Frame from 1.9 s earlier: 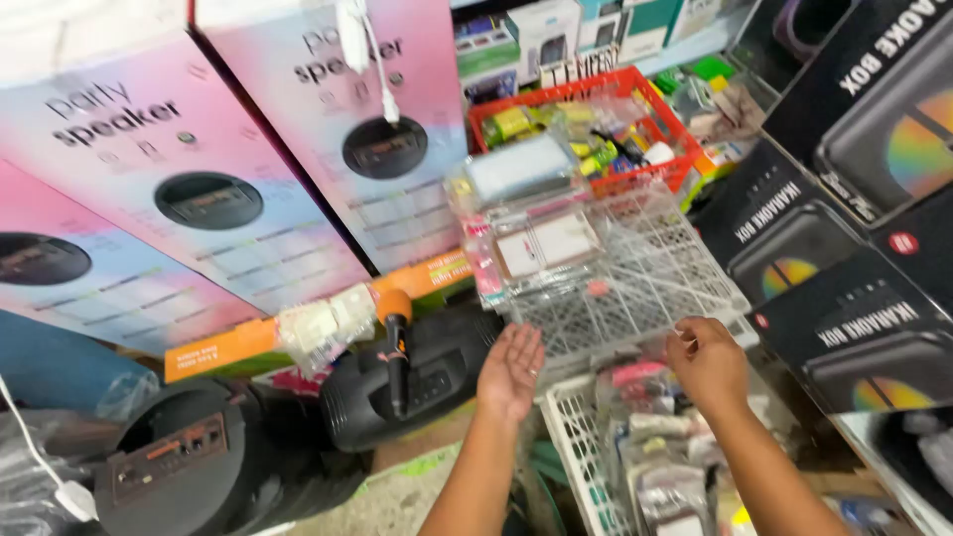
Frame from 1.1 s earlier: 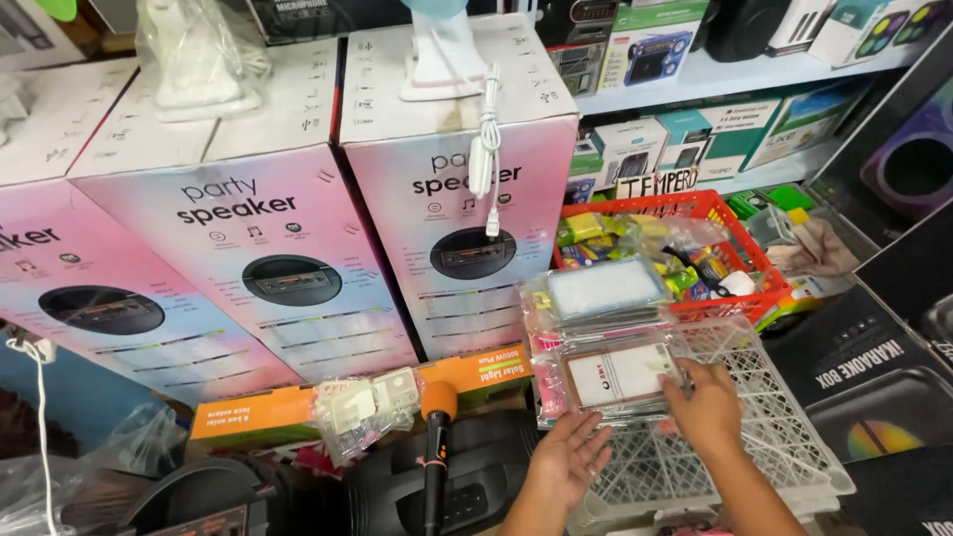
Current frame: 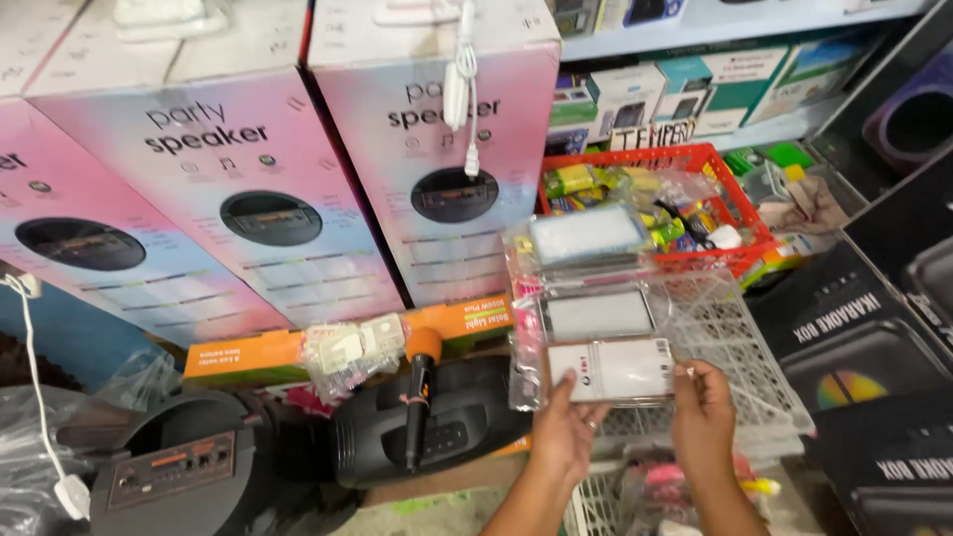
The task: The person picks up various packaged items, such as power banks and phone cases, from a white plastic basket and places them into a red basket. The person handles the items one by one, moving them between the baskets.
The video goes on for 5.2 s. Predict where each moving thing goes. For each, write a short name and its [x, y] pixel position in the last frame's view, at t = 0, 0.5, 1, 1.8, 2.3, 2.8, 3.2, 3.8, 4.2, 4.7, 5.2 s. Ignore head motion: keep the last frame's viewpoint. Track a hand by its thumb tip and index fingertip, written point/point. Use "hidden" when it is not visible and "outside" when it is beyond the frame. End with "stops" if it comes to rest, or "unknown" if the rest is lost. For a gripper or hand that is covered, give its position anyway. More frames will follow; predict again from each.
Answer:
brown-edged phone case: [610, 371] [601, 456] outside outside outside outside outside outside outside outside outside
clear plastic sleeve with white label: [596, 372] [586, 453] outside outside outside outside outside outside outside outside outside
left hand: [570, 376]/[562, 356] [568, 467]/[577, 445] outside/[575, 528] outside/[528, 534] outside outside/[495, 515] outside/[556, 530] outside outside outside outside
right hand: [682, 371]/[679, 367] [692, 487]/[718, 467] outside outside outside outside outside outside outside outside outside

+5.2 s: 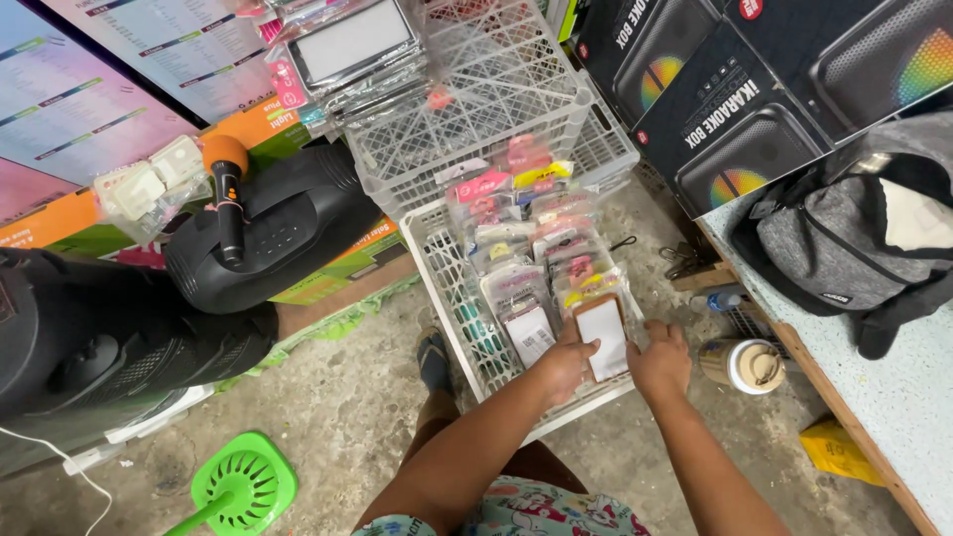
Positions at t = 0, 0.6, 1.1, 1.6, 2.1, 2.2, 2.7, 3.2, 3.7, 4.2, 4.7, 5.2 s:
black-edged phone case: [351, 43] [351, 43] [351, 43] [351, 43] [356, 52] [346, 52] [347, 166] [390, 283] [441, 327] [521, 327] [468, 321] [488, 340]
clear sleeve with pink header: [341, 48] [341, 48] [341, 48] [341, 48] [345, 58] [336, 57] [336, 170] [378, 284] [421, 322] [347, 313] [401, 317] [467, 323]
left hand: [600, 344]/[575, 313] [477, 276]/[479, 262] [326, 187]/[337, 174] [321, 127]/[330, 132] [319, 123]/[320, 129] [311, 127]/[310, 132] [338, 189]/[355, 177] [376, 287]/[396, 278] [379, 317]/[428, 307] [299, 317]/[335, 283] [375, 306]/[418, 281] [485, 338]/[483, 315]
right hand: [630, 344]/[647, 323] [610, 253]/[621, 242] [504, 123]/[512, 116] [447, 45]/[465, 48] [455, 47]/[463, 52] [438, 60]/[454, 45] [451, 180]/[467, 156] [495, 298]/[489, 283] [525, 343]/[525, 342] [590, 344]/[588, 342] [551, 343]/[551, 331] [540, 357]/[577, 310]

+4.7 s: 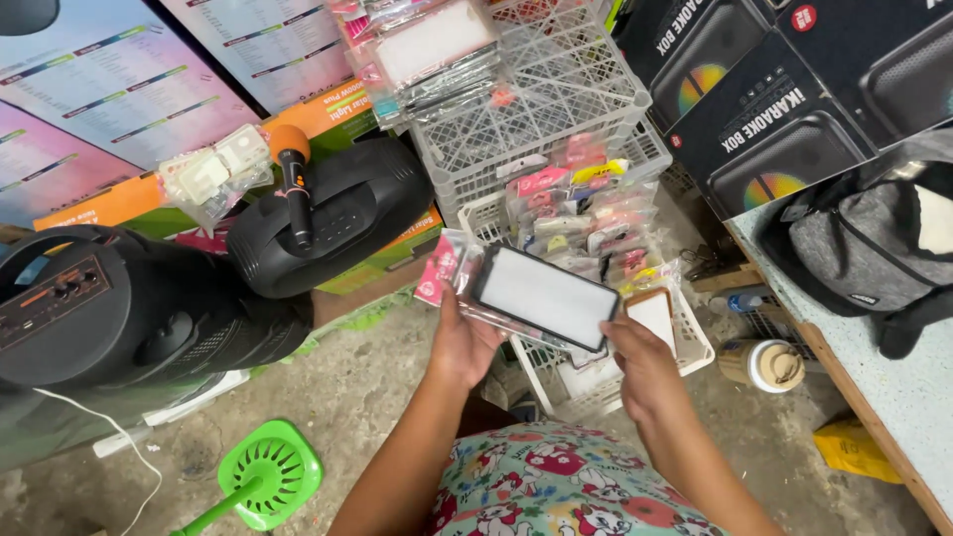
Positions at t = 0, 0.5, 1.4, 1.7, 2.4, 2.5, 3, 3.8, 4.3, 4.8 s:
black-edged phone case: [546, 298] [560, 318] [586, 339] [586, 345] [592, 363] stops
clear sleeve with pink header: [484, 290] [543, 300] [590, 319] [586, 318] [580, 311] stops
pink-edged phone case: [432, 43] [432, 43] [432, 43] [432, 43] [432, 43] [432, 43] [432, 43] [432, 43] [443, 45] [458, 78]
clear sleeve with small pink tag: [421, 48] [421, 48] [421, 48] [421, 48] [421, 48] [421, 48] [421, 48] [421, 48] [434, 50] [446, 78]
left hand: [443, 283]/[483, 262] [546, 321]/[542, 299] [582, 341]/[566, 339] [579, 338]/[552, 332] [538, 303]/[539, 303] [509, 285]/[514, 284] [428, 199]/[440, 196] [405, 129]/[408, 134] [412, 132]/[411, 131] [436, 127]/[433, 129]
right hand: [609, 329]/[606, 318] [598, 341]/[637, 297] [607, 331]/[619, 316] [603, 336]/[621, 330] [583, 305]/[592, 310] [577, 284]/[588, 285] [544, 130]/[552, 121] [502, 72]/[519, 74] [520, 53]/[525, 53] [535, 101]/[525, 105]

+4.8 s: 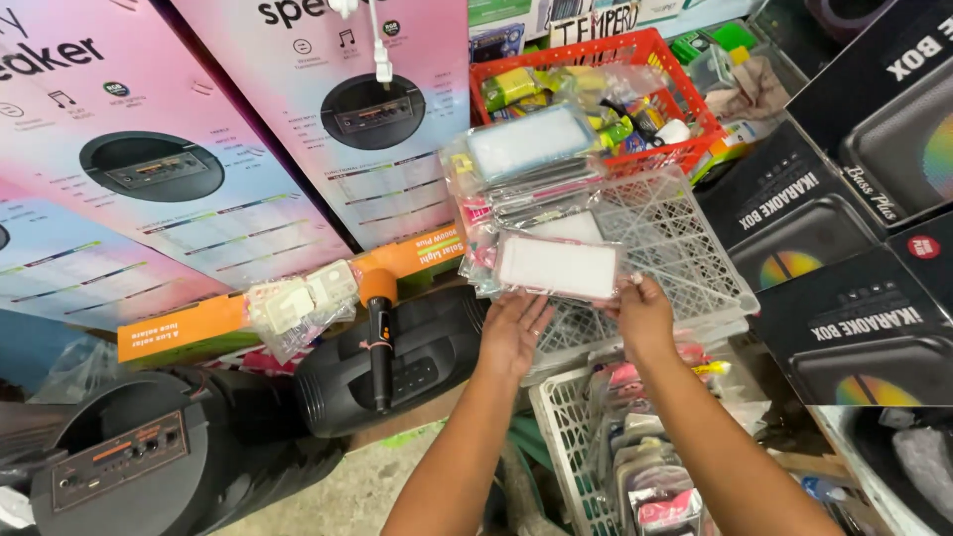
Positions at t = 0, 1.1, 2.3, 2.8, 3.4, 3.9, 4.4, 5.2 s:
pink-edged phone case: [557, 266] [560, 358] outside outside outside outside [660, 519] outside
clear sleeve with small pink tag: [545, 265] [549, 358] [528, 512] [573, 534] outside [667, 515] [653, 496] [667, 523]
left hand: [522, 296]/[516, 294] [521, 344]/[537, 331] [497, 500]/[518, 475] [558, 525]/[579, 493] outside/[666, 528] [674, 527]/[651, 506] [644, 517]/[617, 501] [587, 432]/[585, 417]
right hand: [624, 280]/[612, 280] [652, 395]/[661, 388] outside outside outside outside/[701, 535] outside/[685, 535] [664, 451]/[667, 446]

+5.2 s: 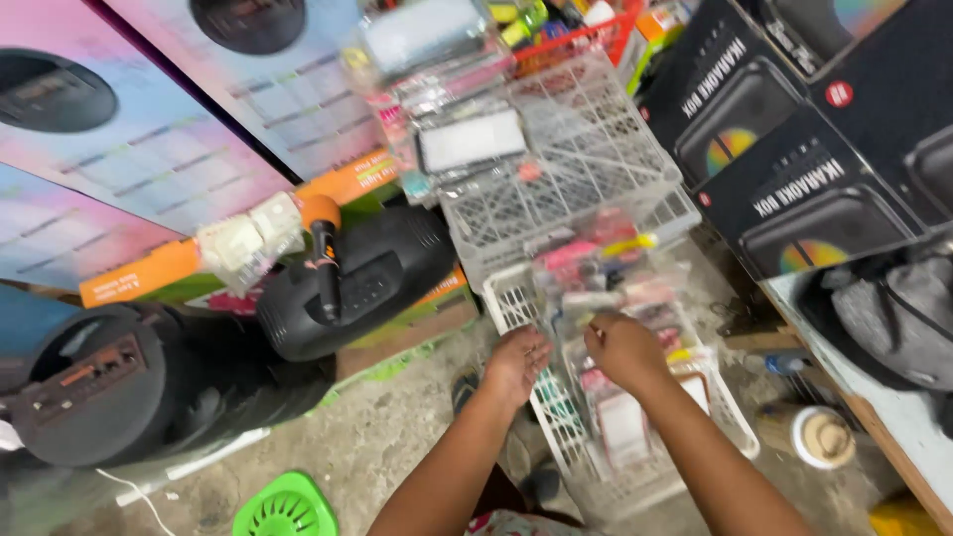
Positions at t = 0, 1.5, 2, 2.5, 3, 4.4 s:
second black-edged phone case: [471, 141] [460, 170] [461, 199] [498, 271] [527, 326] [564, 383]
clear sleeve with pink label: [460, 144] [449, 175] [449, 202] [485, 272] [513, 324] [507, 365]
left hand: [531, 338]/[532, 327] [435, 205]/[452, 203] [453, 211]/[455, 202] [485, 281]/[494, 276] [495, 325]/[515, 315] [476, 357]/[516, 337]
right hand: [587, 333]/[592, 330] [523, 183]/[525, 174] [535, 218]/[544, 195] [585, 282]/[584, 273] [611, 332]/[603, 330] [622, 403]/[617, 398]

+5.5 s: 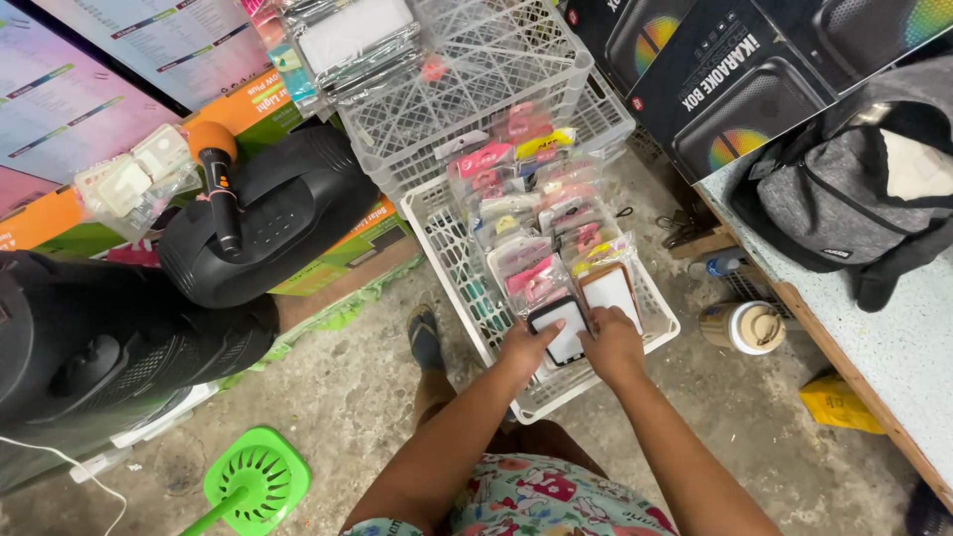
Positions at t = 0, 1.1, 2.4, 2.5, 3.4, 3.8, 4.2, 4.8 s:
gray-edged phone case: [356, 30] [356, 30] [353, 48] [356, 51] [370, 126] [405, 205] [438, 247] [519, 256]
clear sleeve with pale yellow label: [345, 34] [345, 34] [342, 53] [345, 57] [355, 125] [392, 205] [419, 243] [377, 249]
left hand: [561, 322]/[553, 316] [503, 278]/[498, 281] [369, 126]/[403, 130] [369, 126]/[404, 131] [370, 153]/[390, 148] [397, 221]/[414, 214] [406, 252]/[429, 244] [354, 258]/[378, 236]
right hand: [579, 334]/[589, 319] [578, 289]/[587, 290] [408, 63]/[434, 45] [414, 60]/[435, 49] [491, 135]/[499, 111] [515, 220]/[507, 208] [535, 257]/[530, 250] [589, 274]/[592, 270]

